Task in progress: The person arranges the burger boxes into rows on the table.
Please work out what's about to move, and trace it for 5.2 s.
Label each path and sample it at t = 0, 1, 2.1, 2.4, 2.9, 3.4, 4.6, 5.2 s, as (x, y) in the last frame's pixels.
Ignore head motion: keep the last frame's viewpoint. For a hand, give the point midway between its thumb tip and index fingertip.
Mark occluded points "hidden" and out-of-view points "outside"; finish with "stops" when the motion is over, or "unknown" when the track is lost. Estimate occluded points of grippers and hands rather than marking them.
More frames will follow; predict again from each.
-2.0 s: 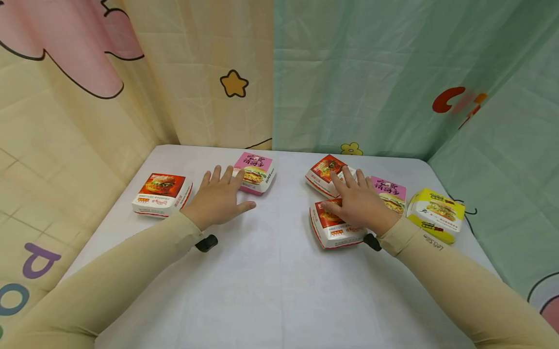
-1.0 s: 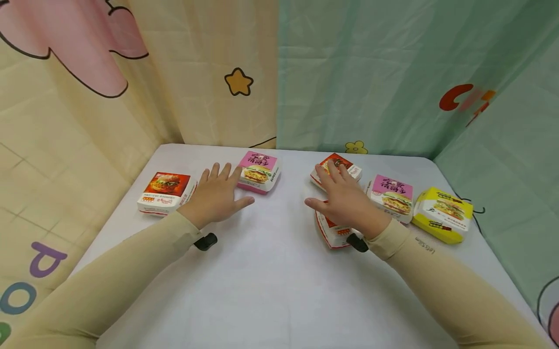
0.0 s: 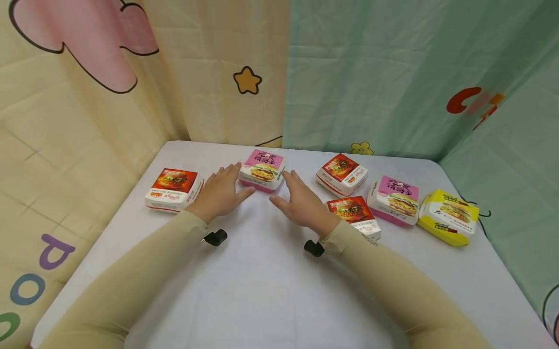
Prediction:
pink burger box: (263, 170) (262, 170) (263, 169) (262, 169) (263, 171) (260, 175) (253, 201) (250, 209)
left hand: (244, 178) (245, 169) (246, 167) (247, 166) (248, 168) (245, 173) (238, 201) (233, 208)

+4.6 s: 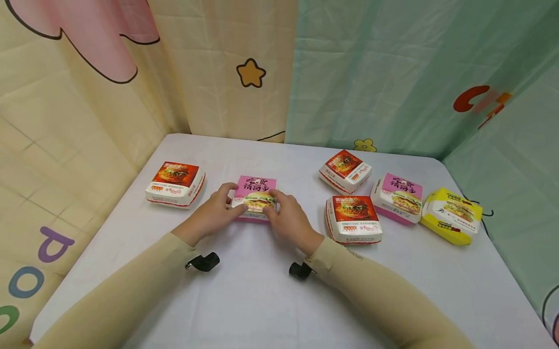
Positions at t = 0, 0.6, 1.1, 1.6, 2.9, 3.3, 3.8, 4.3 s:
pink burger box: (255, 197) (252, 205) stops

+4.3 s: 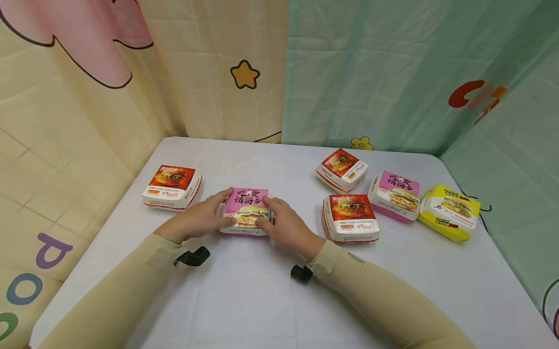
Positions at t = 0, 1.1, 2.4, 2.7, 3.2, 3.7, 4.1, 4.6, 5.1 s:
red and white burger box: (172, 186) (172, 186) (172, 186) (171, 187) (172, 188) (174, 185) (180, 167) (198, 152) (214, 147)
left hand: (233, 205) (232, 205) (156, 178) (158, 179) (159, 181) (162, 178) (167, 161) (187, 145) (202, 140)
right hand: (257, 209) (256, 210) (214, 177) (192, 185) (180, 200) (173, 203) (185, 182) (209, 159) (228, 152)

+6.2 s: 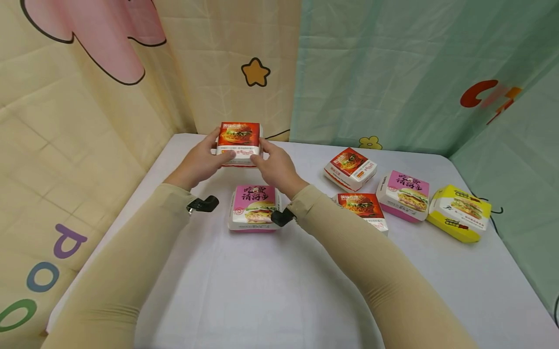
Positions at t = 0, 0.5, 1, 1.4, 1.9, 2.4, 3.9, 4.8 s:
red and white burger box: (239, 142) (246, 143) (249, 146) (252, 148) (254, 153) (255, 157) (259, 164) (259, 165)
left hand: (225, 137) (231, 139) (233, 143) (236, 145) (239, 149) (240, 154) (243, 163) (243, 164)
right hand: (253, 145) (257, 144) (260, 146) (263, 148) (266, 153) (268, 158) (269, 164) (270, 166)

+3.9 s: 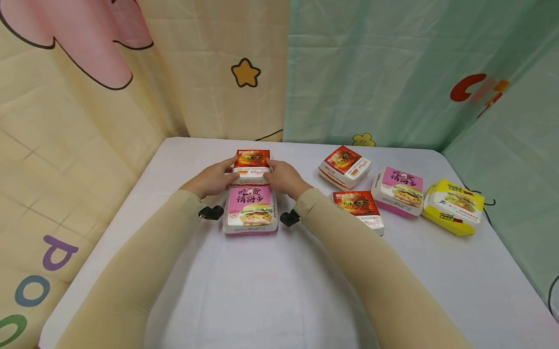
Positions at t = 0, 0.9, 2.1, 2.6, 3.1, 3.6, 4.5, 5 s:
left hand: (236, 165) (237, 166) (236, 165) (236, 164) (237, 165) (236, 165) (236, 145) (267, 151)
right hand: (263, 166) (263, 167) (264, 168) (265, 167) (264, 167) (264, 167) (267, 153) (310, 146)

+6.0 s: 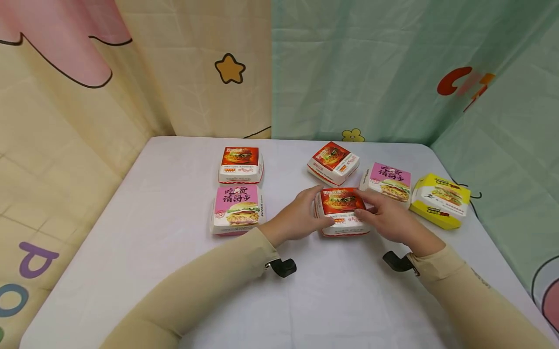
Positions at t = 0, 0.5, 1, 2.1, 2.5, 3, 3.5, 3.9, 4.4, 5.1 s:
red and white burger box: (342, 210) (341, 211) (340, 211) (326, 201) (320, 194) (312, 186) (306, 186) (305, 187) (303, 182) (301, 175)
left hand: (328, 203) (330, 209) (329, 210) (312, 200) (306, 193) (297, 185) (291, 184) (290, 187) (287, 182) (284, 174)
right hand: (351, 202) (349, 205) (349, 206) (333, 201) (328, 194) (319, 185) (313, 185) (312, 186) (312, 184) (311, 177)

